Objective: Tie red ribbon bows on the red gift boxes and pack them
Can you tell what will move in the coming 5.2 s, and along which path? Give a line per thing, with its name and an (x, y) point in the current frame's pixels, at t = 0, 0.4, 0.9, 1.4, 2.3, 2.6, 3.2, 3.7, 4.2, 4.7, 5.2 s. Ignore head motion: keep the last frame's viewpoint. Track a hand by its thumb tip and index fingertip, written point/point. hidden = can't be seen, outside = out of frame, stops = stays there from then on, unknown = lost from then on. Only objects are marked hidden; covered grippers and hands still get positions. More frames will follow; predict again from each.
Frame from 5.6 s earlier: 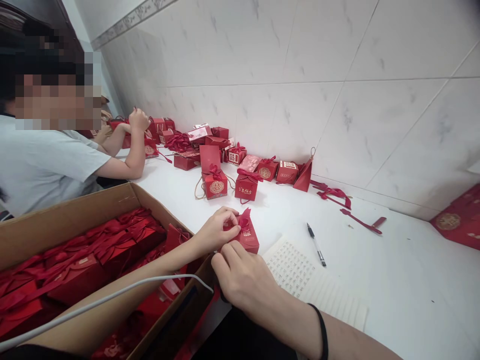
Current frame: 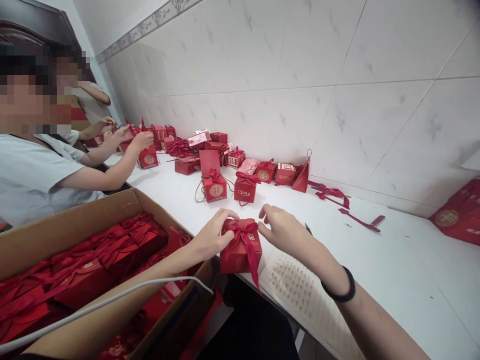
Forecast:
left hand: (231, 230)/(238, 222) (233, 225)/(237, 228) (242, 232)/(242, 233) (243, 233)/(241, 235) (237, 225)/(235, 230) (231, 228)/(229, 229) (232, 227)/(225, 235) (227, 229)/(222, 235) (228, 229)/(230, 233) (228, 218)/(230, 227) (236, 229)/(226, 240)
right hand: (263, 221)/(263, 221) (231, 259)/(226, 259) (244, 255)/(236, 267) (234, 244)/(242, 248) (254, 226)/(255, 230) (255, 229)/(257, 232) (254, 227)/(256, 231) (255, 227)/(257, 230) (248, 230)/(259, 233) (250, 225)/(258, 238) (250, 226)/(260, 236)

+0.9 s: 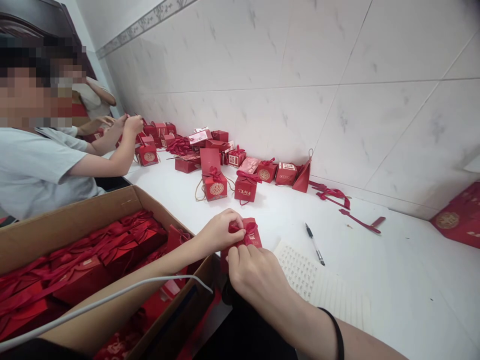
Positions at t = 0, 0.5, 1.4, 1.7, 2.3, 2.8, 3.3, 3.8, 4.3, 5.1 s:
red gift box with ribbon bow: (244, 240) (239, 250) stops
left hand: (242, 231)/(242, 233) (243, 232)/(242, 234) (238, 224)/(236, 229) (232, 228)/(229, 229) (233, 226)/(226, 234) (227, 228)/(222, 234) (228, 228)/(230, 232) (229, 217)/(230, 226) (236, 229)/(226, 239) (230, 232)/(222, 231)
right hand: (244, 254)/(236, 267) (234, 243)/(242, 247) (254, 226)/(255, 230) (255, 228)/(257, 232) (255, 227)/(257, 230) (256, 227)/(257, 229) (248, 229)/(259, 233) (250, 225)/(258, 238) (251, 225)/(260, 236) (251, 233)/(262, 235)

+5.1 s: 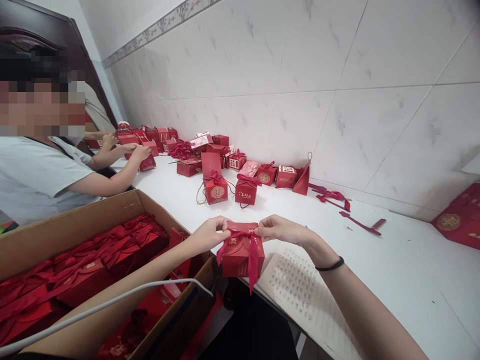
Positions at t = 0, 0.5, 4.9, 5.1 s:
red gift box with ribbon bow: (242, 252) (243, 253) (194, 191) (194, 191)
black and clear pen: (308, 231) (308, 231) (296, 223) (293, 223)
left hand: (231, 234)/(223, 234) (241, 236)/(250, 230) (137, 269)/(144, 241) (156, 266)/(162, 239)
right hand: (252, 235)/(262, 237) (248, 239)/(249, 223) (292, 225)/(292, 220) (292, 225)/(291, 220)

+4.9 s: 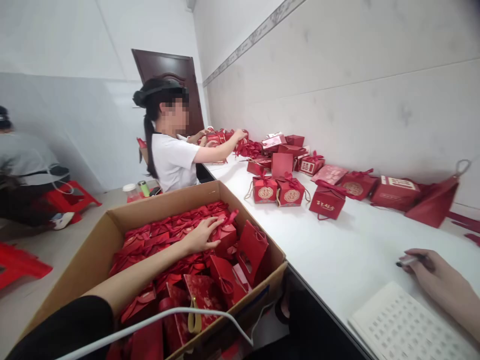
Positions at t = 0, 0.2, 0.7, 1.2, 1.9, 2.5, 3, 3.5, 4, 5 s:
black and clear pen: (414, 260) (410, 258) (412, 258) outside outside outside outside outside outside outside
lined notebook with handwriting: (413, 335) (413, 335) (413, 335) (413, 335) (424, 340) (423, 326) (421, 318) (424, 312) (442, 320) outside
left hand: (218, 241)/(223, 220) (228, 243)/(234, 223) (231, 241)/(232, 225) (332, 246)/(330, 241) (371, 274)/(377, 271) (375, 275)/(376, 272) (380, 294)/(379, 273) (379, 293)/(379, 274) (374, 297)/(377, 275) (296, 192)/(288, 178)
right hand: (406, 261)/(406, 254) (407, 261)/(405, 253) (406, 257)/(405, 251) (416, 253)/(422, 256) (427, 299)/(406, 294) (411, 307)/(449, 343) (412, 314)/(449, 343) (417, 316)/(450, 343) (429, 307)/(466, 347) (416, 299)/(426, 320)

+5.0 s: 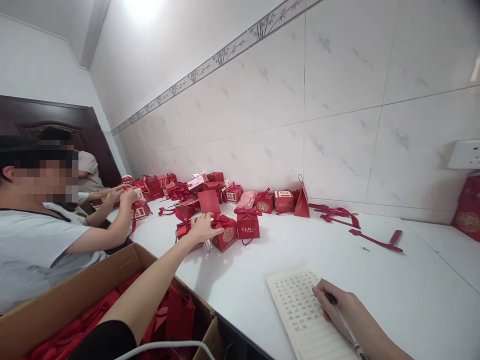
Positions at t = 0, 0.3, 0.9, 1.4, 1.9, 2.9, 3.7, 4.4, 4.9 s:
red gift box with gold cord: (223, 234) (233, 244) (255, 271) (258, 275) (256, 275) (253, 276) (256, 276) (258, 287) (255, 288)
black and clear pen: (343, 320) (335, 318) (318, 322) stops
left hand: (222, 230)/(214, 218) (231, 247)/(221, 224) (236, 274)/(246, 243) (234, 258)/(230, 272) (238, 265)/(235, 263) (234, 260)/(241, 262) (250, 265)/(250, 270) (254, 273)/(252, 274) (254, 272)/(254, 271)
right hand: (313, 290)/(324, 306) (323, 292)/(311, 287) (272, 238)/(270, 237) (266, 248)/(269, 256) (260, 251)/(259, 246) (240, 285)/(238, 287) (240, 305)/(239, 317) (264, 244)/(273, 261) (259, 265)/(269, 274)

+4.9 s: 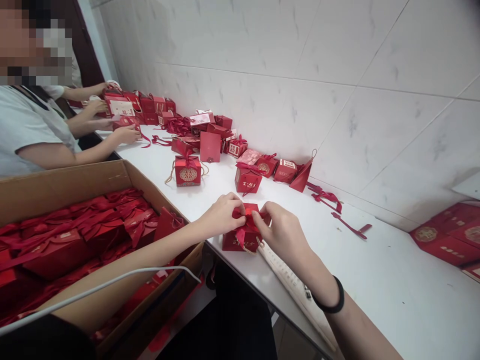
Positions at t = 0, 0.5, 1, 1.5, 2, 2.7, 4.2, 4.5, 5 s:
right hand: (256, 213)/(263, 223) (261, 211)/(266, 220) (263, 219)/(271, 227) (267, 235)/(276, 244) (275, 243)/(287, 251) (278, 262)/(295, 266) (230, 233)/(230, 241) (228, 235)/(229, 246) (217, 249)/(222, 259)

